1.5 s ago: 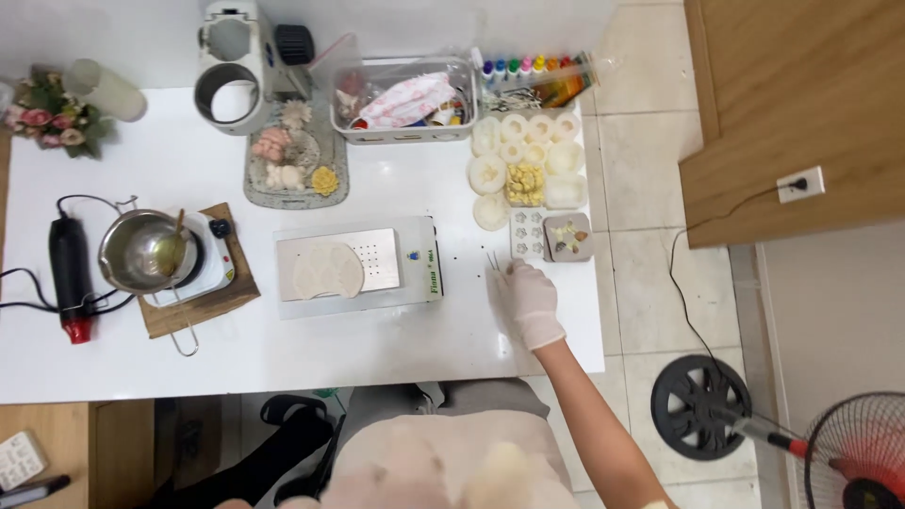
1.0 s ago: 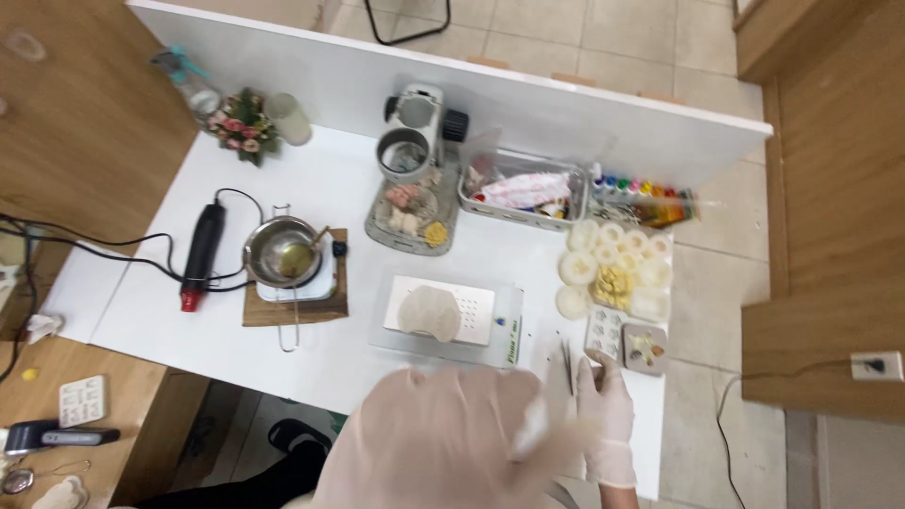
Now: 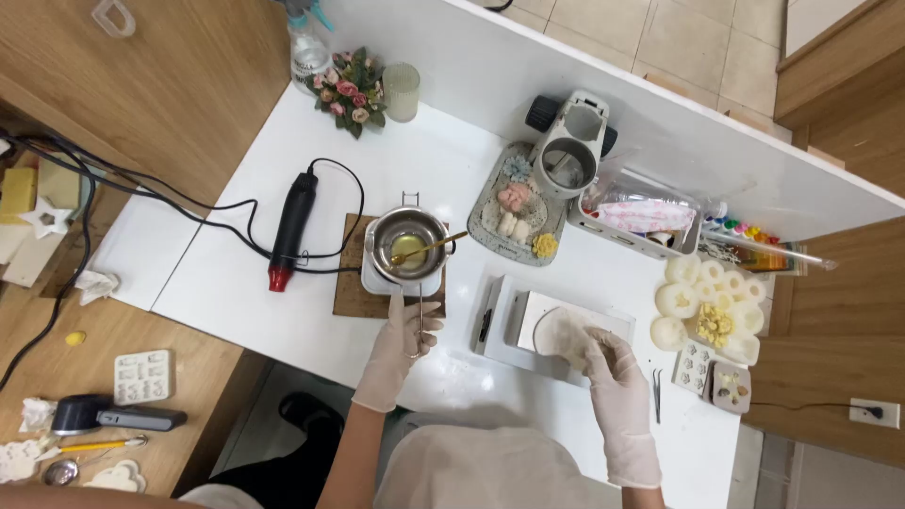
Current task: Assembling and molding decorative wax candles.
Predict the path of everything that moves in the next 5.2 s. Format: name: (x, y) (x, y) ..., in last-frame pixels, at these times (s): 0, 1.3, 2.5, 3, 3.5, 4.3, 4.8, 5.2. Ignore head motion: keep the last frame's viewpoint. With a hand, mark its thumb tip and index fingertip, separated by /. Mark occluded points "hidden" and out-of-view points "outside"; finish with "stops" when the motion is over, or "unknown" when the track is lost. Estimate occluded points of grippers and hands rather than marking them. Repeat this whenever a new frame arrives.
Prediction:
steel melting pot with wire handle: (410, 245) (567, 320) (545, 305) (545, 302) (559, 313) (560, 314) (567, 313) (572, 312)
small gold spoon: (428, 247) (602, 370) (557, 351) (585, 344) (584, 358) (603, 339) (596, 339) (594, 340)
left hand: (396, 289)/(434, 307) (524, 382)/(526, 410) (512, 365)/(511, 403) (514, 367)/(513, 401) (522, 375)/(520, 405) (514, 370)/(511, 399) (515, 370)/(509, 391) (522, 367)/(513, 390)
right hand: (590, 344)/(590, 328) (638, 400)/(628, 396) (573, 386)/(576, 375) (610, 359)/(606, 359) (616, 362)/(603, 367) (662, 358)/(637, 358) (644, 353)/(621, 353) (647, 355)/(620, 354)

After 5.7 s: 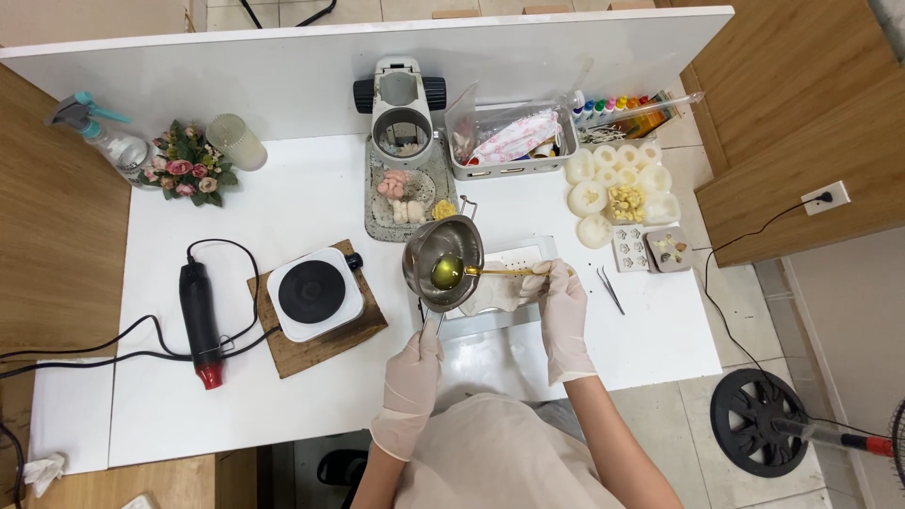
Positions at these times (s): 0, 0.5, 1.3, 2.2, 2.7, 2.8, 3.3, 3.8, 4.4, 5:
steel melting pot with wire handle: (444, 263) (427, 258) (440, 262) (430, 262) stops
right hand: (561, 263)/(538, 272) (563, 268)/(544, 275) (537, 264)/(520, 271) (562, 265)/(540, 272) (559, 274)/(543, 280) (558, 274)/(541, 280) (549, 274)/(535, 281) (549, 272)/(538, 280) (546, 268)/(536, 276) (548, 265)/(538, 275)

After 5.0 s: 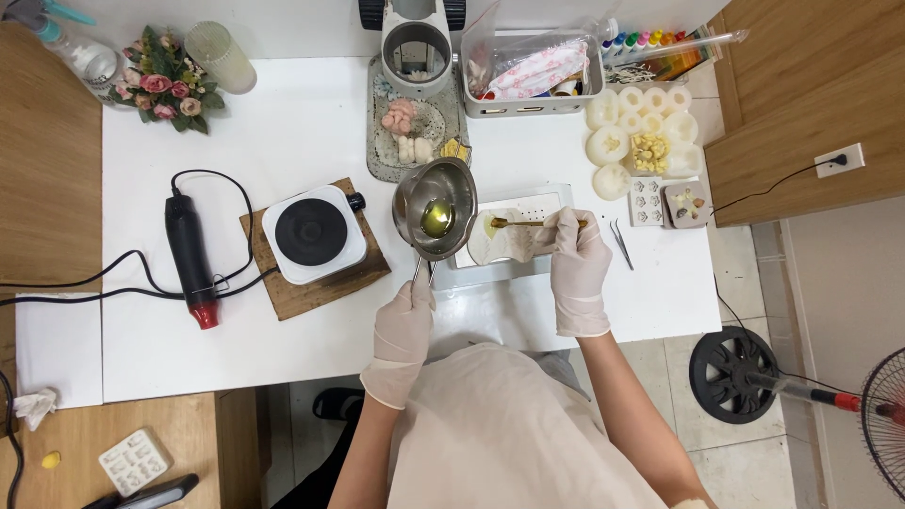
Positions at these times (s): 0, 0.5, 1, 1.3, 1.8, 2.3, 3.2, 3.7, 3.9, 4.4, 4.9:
steel melting pot with wire handle: (434, 208) (438, 207) (447, 203) (465, 201) (482, 202) (473, 198) (345, 216) (309, 239) (312, 237) stops
small gold spoon: (532, 222) (532, 226) (525, 212) (517, 215) (523, 221) (540, 216) (550, 222) stops
left hand: (421, 282)/(429, 304) (424, 281)/(431, 305) (432, 274)/(439, 304) (445, 271)/(451, 305) (457, 274)/(459, 295) (451, 268)/(455, 294) (350, 281)/(375, 312) (316, 294)/(344, 320) (317, 293)/(347, 319) stops
right hand: (564, 213)/(552, 224) (563, 215)/(552, 226) (590, 203)/(564, 214) (572, 207)/(550, 219) (576, 211)/(552, 221) (602, 210)/(577, 218) (599, 215)/(577, 227) (580, 220)/(569, 232) (576, 221)/(565, 231) stops

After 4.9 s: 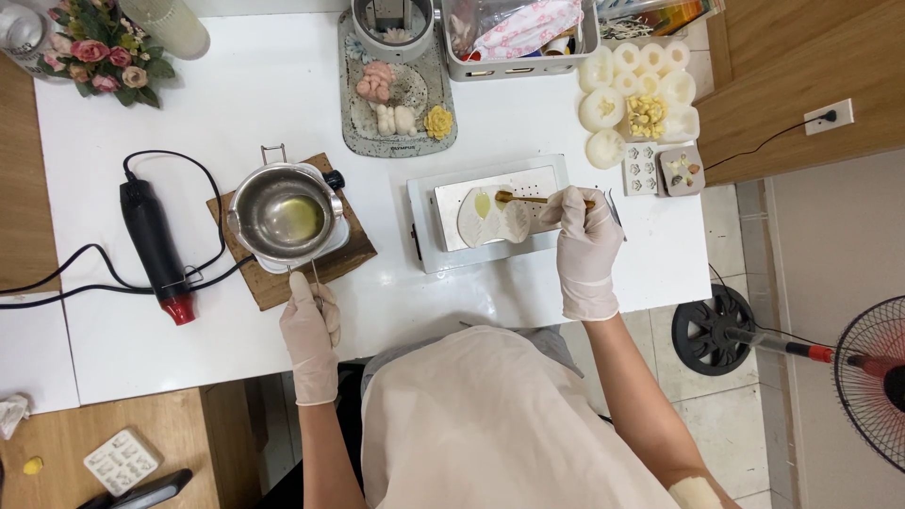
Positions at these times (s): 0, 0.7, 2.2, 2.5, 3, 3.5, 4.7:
small gold spoon: (537, 199) (537, 201) (538, 201) (537, 202) (536, 204) (538, 200) (312, 222)
right hand: (569, 192)/(557, 202) (570, 192)/(559, 202) (567, 193)/(559, 203) (569, 192)/(560, 205) (569, 191)/(560, 203) (567, 193)/(559, 206) (324, 228)/(318, 216)

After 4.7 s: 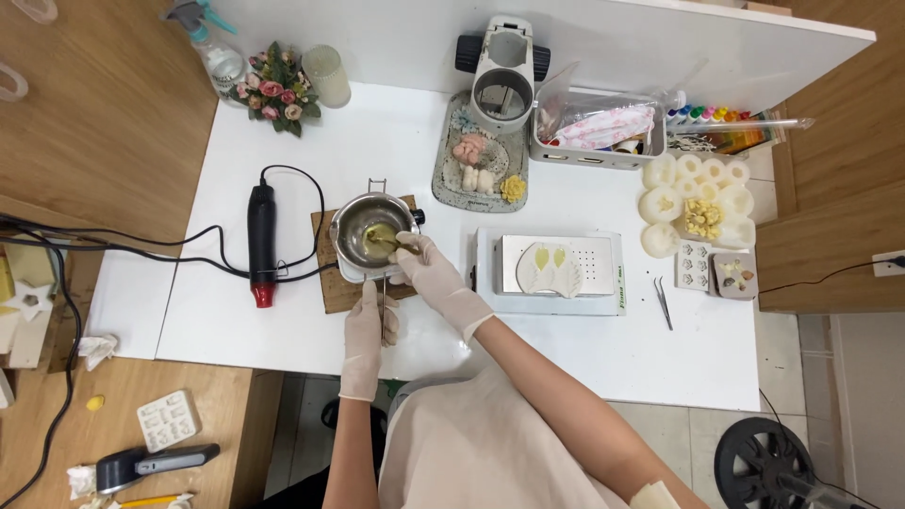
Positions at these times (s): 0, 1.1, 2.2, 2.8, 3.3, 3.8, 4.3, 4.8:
pink wax teddy bear: (470, 148) (470, 148) (470, 148) (470, 148) (470, 148) (469, 150) (484, 151) (549, 176)
left hand: (369, 283)/(392, 308) (509, 250)/(498, 243) (462, 306)/(450, 272) stops
right hand: (403, 252)/(399, 242) (564, 352)/(545, 353) (513, 210)/(515, 166) (512, 188)/(505, 161) (466, 161)/(481, 134) (465, 143)/(466, 139) (494, 138)/(486, 141) (556, 177)/(540, 174)

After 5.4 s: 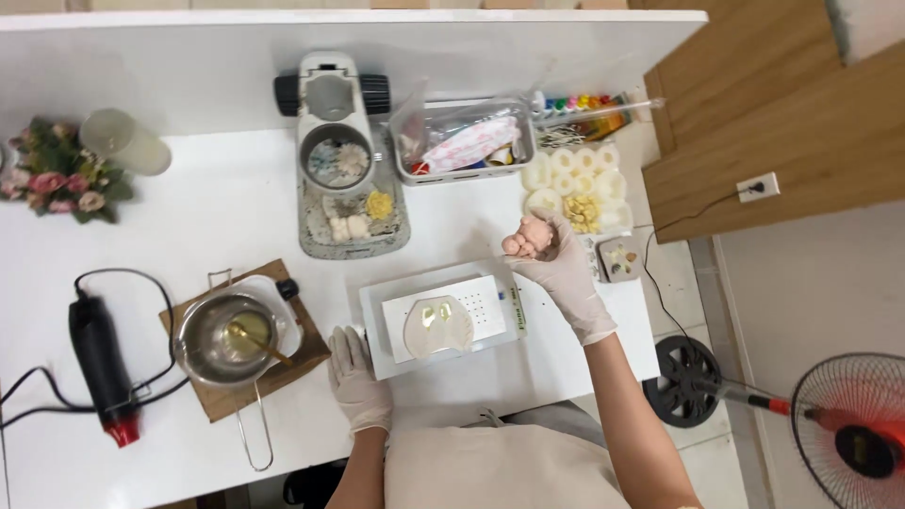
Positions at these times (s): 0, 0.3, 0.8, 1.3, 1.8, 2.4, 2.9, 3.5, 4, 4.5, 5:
pink wax teddy bear: (529, 238) (559, 267) (593, 240) (554, 173) stops
white wax teddy bear: (349, 226) (349, 226) (349, 226) (349, 226) (349, 226) (349, 226) (349, 226) (349, 225) (422, 218) (587, 219) (602, 155)
left hand: (369, 355)/(348, 329) (367, 356)/(347, 326) (376, 358)/(353, 327) (382, 355)/(356, 328) (392, 351)/(362, 327) (389, 353)/(363, 324) (382, 349)/(363, 320) (385, 351)/(351, 318) (378, 347)/(352, 316) (381, 346)/(356, 319) (386, 346)/(365, 320)
right hand: (512, 264)/(532, 215) (552, 278)/(555, 247) (610, 217)/(598, 232) (558, 148)/(553, 160) (550, 166)/(549, 143) (549, 197)/(551, 156) (384, 240)/(367, 196) (368, 229)/(358, 209) (440, 200)/(417, 214) (581, 225)/(566, 209) (604, 173)/(592, 157)

